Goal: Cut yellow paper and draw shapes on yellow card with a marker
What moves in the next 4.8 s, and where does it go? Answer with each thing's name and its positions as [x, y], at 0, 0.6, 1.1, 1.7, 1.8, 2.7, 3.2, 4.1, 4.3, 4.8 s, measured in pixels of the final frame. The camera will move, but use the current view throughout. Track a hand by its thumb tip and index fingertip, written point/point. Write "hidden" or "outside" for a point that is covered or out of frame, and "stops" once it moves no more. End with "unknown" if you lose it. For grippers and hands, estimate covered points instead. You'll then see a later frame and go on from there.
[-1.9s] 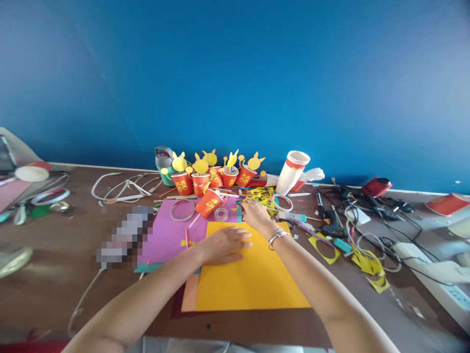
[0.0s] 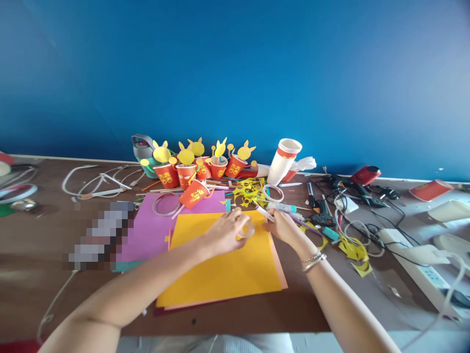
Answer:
white marker with purple end: [265, 214] [264, 220] [279, 209] [259, 217] [256, 210] [241, 193] [236, 192] [267, 210] stops
small clear tape roll: [247, 229] [243, 229] [247, 224] [246, 226] [247, 224] [256, 219] [246, 228] [244, 226] stops
left hand: [242, 237]/[249, 222] [240, 240]/[246, 221] [246, 234]/[250, 213] [245, 222]/[250, 221] [243, 218]/[247, 216] [235, 206]/[237, 206] [230, 202]/[232, 202] [247, 230]/[245, 215] stops
right hand: [267, 224]/[265, 221] [270, 232]/[266, 222] [271, 205]/[264, 209] [251, 222]/[250, 216] [251, 225]/[249, 214] [262, 230]/[254, 210] [247, 236]/[241, 217] [264, 205]/[263, 208] [261, 206]/[259, 206] [260, 205]/[261, 211]

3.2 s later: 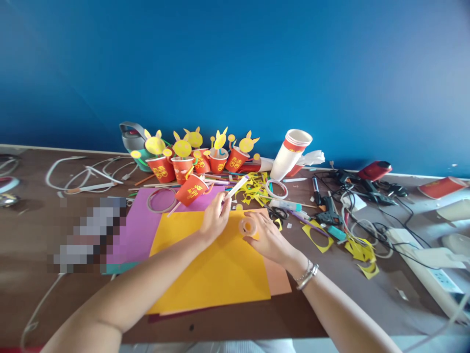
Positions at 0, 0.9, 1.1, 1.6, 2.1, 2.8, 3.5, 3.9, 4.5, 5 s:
white marker with purple end: [236, 188] [271, 208] stops
left hand: [230, 199]/[232, 199] [248, 229]/[246, 213] [248, 235]/[247, 216] [247, 231]/[247, 213] [248, 230]/[246, 209] [216, 206]/[228, 191] [249, 230]/[247, 209] stops
right hand: [248, 235]/[242, 215] [268, 203]/[266, 205] [264, 204]/[261, 204] [262, 203]/[264, 208] [263, 203]/[263, 208] [264, 202]/[264, 207] [264, 204]/[264, 210] [265, 205]/[266, 210] stops

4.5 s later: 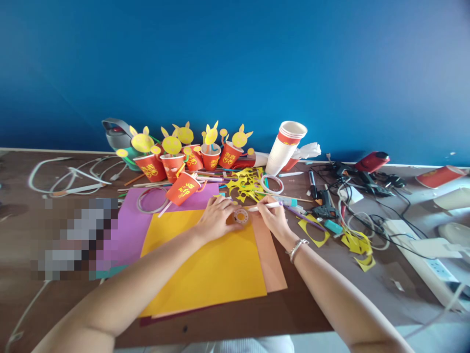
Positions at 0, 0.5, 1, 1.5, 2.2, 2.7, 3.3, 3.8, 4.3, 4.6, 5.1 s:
white marker with purple end: [264, 206] [264, 206] [264, 206] [264, 208] [269, 217] [269, 227] [268, 232] [265, 232] [270, 229] [276, 226] [252, 215]
right hand: [259, 204]/[261, 209] [259, 204]/[261, 209] [258, 204]/[260, 210] [260, 207]/[262, 211] [261, 214]/[265, 221] [262, 221]/[266, 229] [259, 227]/[263, 233] [257, 229]/[259, 235] [261, 223]/[265, 229] [263, 217]/[257, 214] [251, 220]/[245, 213]

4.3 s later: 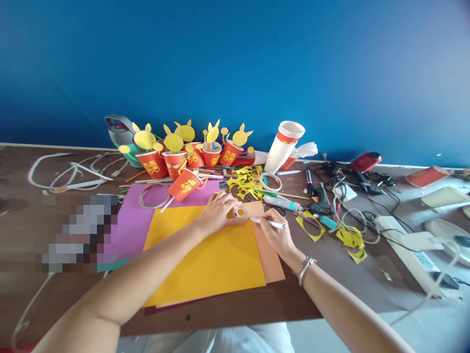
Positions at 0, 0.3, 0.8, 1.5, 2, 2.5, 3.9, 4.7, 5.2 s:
white marker with purple end: [269, 224] [275, 220] [251, 211] [248, 210] [247, 210] [261, 232] [249, 245] [238, 238] [242, 238]
left hand: [243, 222]/[241, 204] [243, 223]/[240, 204] [243, 224]/[241, 204] [238, 205]/[238, 202] [240, 216]/[239, 205] stops
right hand: [260, 218]/[265, 224] [263, 212]/[257, 209] [251, 215]/[245, 208] [249, 214]/[244, 206] [248, 214]/[245, 207] [249, 223]/[250, 225] [247, 237]/[245, 239] [238, 232]/[234, 229] [239, 231]/[236, 230]

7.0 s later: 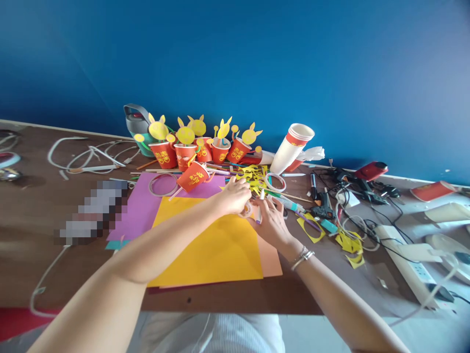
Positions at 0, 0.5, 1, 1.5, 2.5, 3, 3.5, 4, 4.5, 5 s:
white marker with purple end: [261, 207] [259, 205] [258, 203] [256, 203] [263, 199] [234, 189] [227, 193] [224, 194] [224, 191] [226, 184]
left hand: [245, 207]/[244, 203] [246, 211]/[244, 205] [239, 178]/[242, 177] [234, 222]/[245, 208] [235, 232]/[248, 215] stops
right hand: [251, 214]/[252, 205] [251, 211]/[251, 204] [252, 212]/[251, 203] [253, 213]/[252, 203] [260, 199]/[251, 194] [228, 190]/[237, 199] [224, 196]/[232, 202] [223, 198]/[229, 204] [223, 194]/[229, 201] [224, 188]/[231, 196]

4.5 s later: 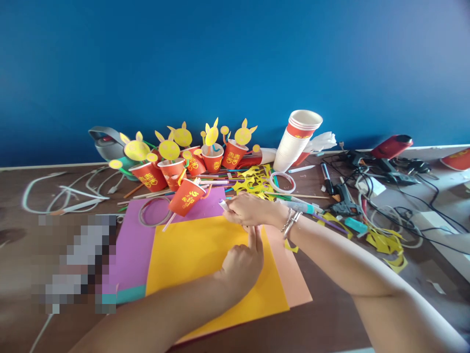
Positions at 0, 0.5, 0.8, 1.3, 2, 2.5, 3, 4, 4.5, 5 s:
white marker with purple end: [225, 207] [226, 198] [229, 196] [238, 192] [258, 196] [273, 205] [277, 215] [266, 217] [270, 211] [281, 213]
small clear tape roll: hidden [251, 224] [252, 223] [252, 222] [251, 221] [252, 221] [252, 220] [252, 222] [259, 214] [267, 215]
left hand: [248, 252]/[258, 230] [246, 250]/[257, 229] [247, 251]/[258, 229] [242, 254]/[262, 230] [242, 253]/[260, 230] [242, 252]/[258, 229] [242, 252]/[261, 230] [243, 250]/[260, 228] [259, 254]/[269, 238] [265, 295]/[261, 265]
right hand: [224, 212]/[233, 217] [224, 204]/[234, 211] [226, 203]/[238, 209] [236, 197]/[247, 205] [251, 196]/[258, 205] [267, 204]/[266, 212] [273, 212]/[270, 218] [270, 227]/[256, 216] [264, 223]/[263, 208] [270, 226]/[273, 209]

